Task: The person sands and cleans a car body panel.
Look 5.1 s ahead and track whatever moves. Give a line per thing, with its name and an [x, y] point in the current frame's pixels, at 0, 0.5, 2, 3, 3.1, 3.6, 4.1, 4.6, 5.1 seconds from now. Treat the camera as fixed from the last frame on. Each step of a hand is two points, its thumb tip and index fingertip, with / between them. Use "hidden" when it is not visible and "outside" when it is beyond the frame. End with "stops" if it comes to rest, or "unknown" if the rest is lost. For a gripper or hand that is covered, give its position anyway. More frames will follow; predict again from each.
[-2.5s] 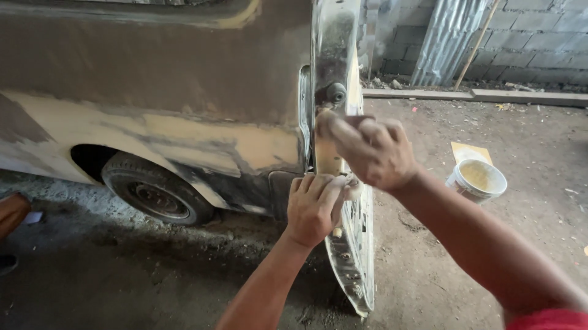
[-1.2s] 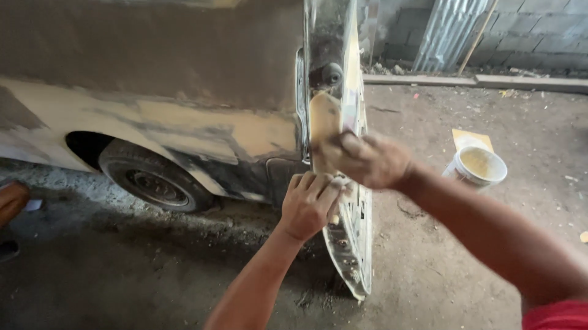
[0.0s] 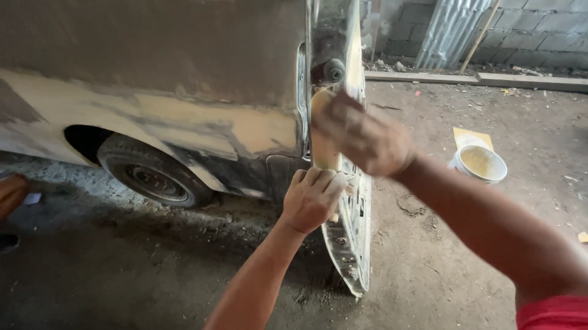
reddish-brown sandpaper piece: [336, 108] [332, 132] [321, 146] [344, 140] [332, 134] [326, 134] [328, 108] [325, 145] [326, 109]
crumpled dusty rag: [345, 184] [344, 186] hidden hidden hidden hidden [347, 198] hidden hidden
left hand: [337, 189]/[339, 179] [338, 191]/[338, 182] [343, 191]/[333, 191] [345, 195]/[338, 194] [340, 195]/[335, 195] [337, 194]/[334, 195] [349, 196]/[342, 197] [347, 189]/[349, 185] [357, 194]/[357, 186]
right hand: [353, 106]/[338, 102] [334, 145]/[323, 146] [315, 151]/[312, 134] [333, 144]/[346, 150] [330, 139]/[342, 142] [330, 139]/[336, 138] [334, 105]/[350, 115] [326, 141]/[342, 151] [327, 108]/[348, 118]

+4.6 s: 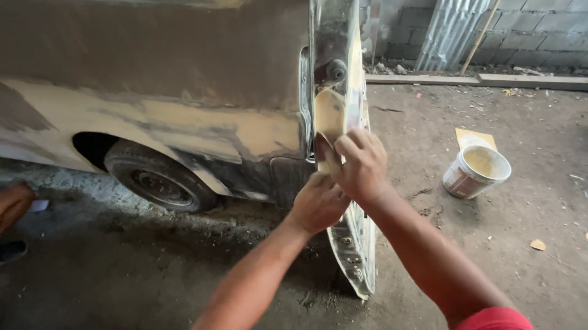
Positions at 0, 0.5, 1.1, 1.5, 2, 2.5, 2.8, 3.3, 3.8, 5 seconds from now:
reddish-brown sandpaper piece: [324, 148] [325, 113] [325, 131] [327, 101] [323, 146] [321, 111] [325, 138] [322, 114] [322, 161] [325, 164]
left hand: [347, 191]/[349, 187] [358, 196]/[357, 188] [353, 198]/[351, 191] [355, 197]/[354, 192] [355, 195]/[359, 188] [357, 202]/[361, 189] [358, 197]/[364, 186] [355, 199]/[356, 192] [356, 198]/[358, 190] [356, 205]/[360, 195]
right hand: [325, 144]/[341, 154] [326, 112]/[346, 121] [325, 128]/[346, 136] [328, 100]/[348, 105] [324, 143]/[340, 149] [321, 110]/[342, 117] [323, 133]/[343, 140] [321, 113]/[341, 118] [320, 157]/[336, 163] [325, 167]/[342, 167]

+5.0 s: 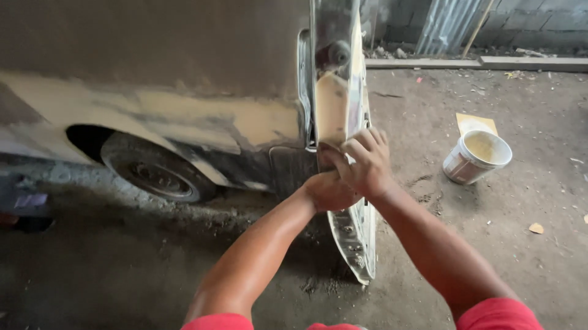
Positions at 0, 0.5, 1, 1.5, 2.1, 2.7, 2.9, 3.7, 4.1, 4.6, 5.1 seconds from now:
reddish-brown sandpaper piece: [328, 154] [335, 127] [331, 115] [348, 141] [338, 120] [343, 154] [337, 110] [353, 160] [362, 172] [362, 177] [333, 196]
crumpled dusty rag: hidden hidden hidden hidden hidden hidden hidden [332, 95] [329, 187] [327, 124] [338, 225]
left hand: [359, 195]/[363, 185] [357, 198]/[358, 190] [356, 197]/[356, 192] [356, 195]/[352, 193] [358, 200]/[354, 197] [357, 199]/[356, 193] [359, 198]/[355, 196] [348, 94]/[347, 89] [334, 190]/[325, 194] [332, 118]/[330, 109] [323, 209]/[333, 203]
right hand: [328, 157]/[345, 157] [325, 128]/[345, 130] [331, 116]/[349, 115] [343, 138]/[363, 142] [339, 120]/[357, 122] [339, 147]/[356, 150] [338, 110]/[357, 114] [353, 158]/[361, 163] [368, 171]/[371, 177] [367, 177]/[364, 175] [341, 205]/[335, 202]

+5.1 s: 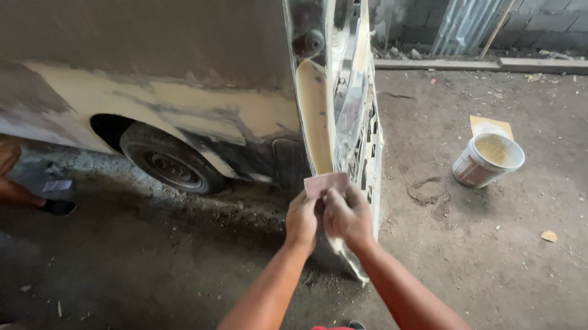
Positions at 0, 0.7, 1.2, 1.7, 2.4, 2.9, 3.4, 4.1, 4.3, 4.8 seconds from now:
reddish-brown sandpaper piece: [326, 185] [305, 185] [286, 161] [298, 127] [295, 88] [298, 107] [308, 144] [313, 163] [296, 110] [292, 76]
crumpled dusty rag: [329, 213] [341, 116] [319, 165] [336, 140] [335, 148] stops
left hand: [315, 197]/[326, 191] [306, 188]/[313, 185] [285, 167]/[279, 162] [303, 122]/[295, 132] [301, 82]/[292, 98] [305, 95]/[296, 108] [309, 131]/[302, 144] [313, 153]/[305, 167] [302, 100]/[293, 122] [300, 76]/[291, 98]
right hand: [333, 194]/[328, 191] [326, 96]/[336, 95] [313, 180]/[311, 166] [330, 148]/[334, 125] [320, 152]/[335, 127] [317, 152]/[335, 129] [330, 150]/[335, 131] [334, 151]/[336, 134] [333, 150]/[335, 134] [330, 161]/[335, 133]

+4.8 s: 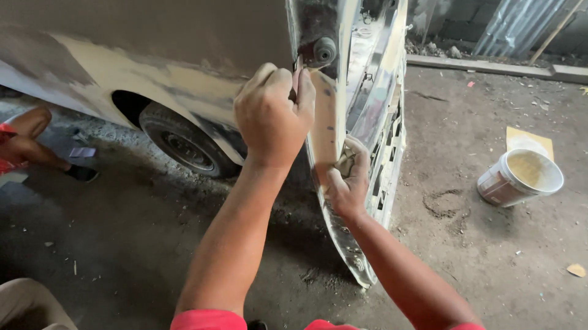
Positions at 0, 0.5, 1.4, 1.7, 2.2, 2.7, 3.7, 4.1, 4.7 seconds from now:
reddish-brown sandpaper piece: [298, 79] [305, 144] [313, 85] [311, 79] [312, 81] [309, 77] [317, 93] [336, 124] [338, 127]
crumpled dusty rag: [345, 160] [347, 162] [344, 121] [343, 132] [341, 141] [341, 146] [337, 148] [344, 150] [342, 155]
left hand: [307, 79]/[295, 103] [317, 134]/[299, 136] [305, 105]/[303, 75] [322, 114]/[324, 88] [318, 119]/[321, 91] [317, 102]/[322, 84] [323, 125]/[324, 100] [332, 154]/[335, 140] [333, 156]/[333, 144]
right hand: [336, 171]/[345, 142] [338, 172]/[347, 144] [318, 109]/[321, 104] [325, 122]/[323, 110] [313, 145]/[338, 113] [308, 152]/[332, 120] [310, 149]/[335, 122] [322, 148]/[342, 118] [323, 155]/[340, 130]

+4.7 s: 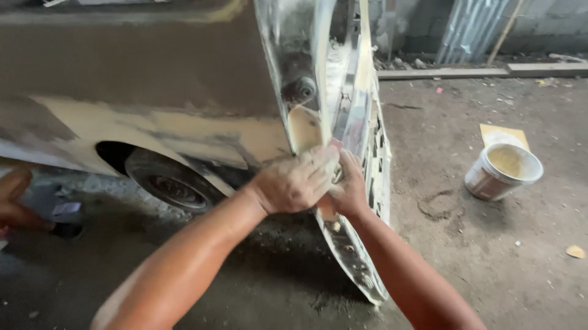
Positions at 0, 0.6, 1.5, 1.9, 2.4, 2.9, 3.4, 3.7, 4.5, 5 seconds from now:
reddish-brown sandpaper piece: [333, 148] [332, 150] [327, 154] [333, 176] [334, 162] [334, 148] [340, 213] [341, 232] [335, 194] [323, 185]
crumpled dusty rag: [337, 172] [337, 174] [338, 179] [343, 184] [343, 187] [345, 191] [357, 212] [357, 215] [321, 218] [304, 210]
left hand: [332, 176]/[330, 164] [325, 179]/[322, 169] [325, 163]/[317, 158] [333, 191]/[328, 175] [336, 198]/[332, 177] [336, 159]/[322, 156] [333, 227]/[335, 215] [343, 238]/[339, 216] [316, 225]/[317, 215] [304, 210]/[296, 204]
right hand: [320, 175]/[331, 149] [318, 179]/[332, 151] [314, 186]/[333, 157] [316, 195]/[336, 164] [325, 197]/[338, 166] [324, 201]/[340, 168] [346, 206]/[345, 185] [341, 208]/[339, 196] [345, 198]/[351, 194] [330, 186]/[334, 187]

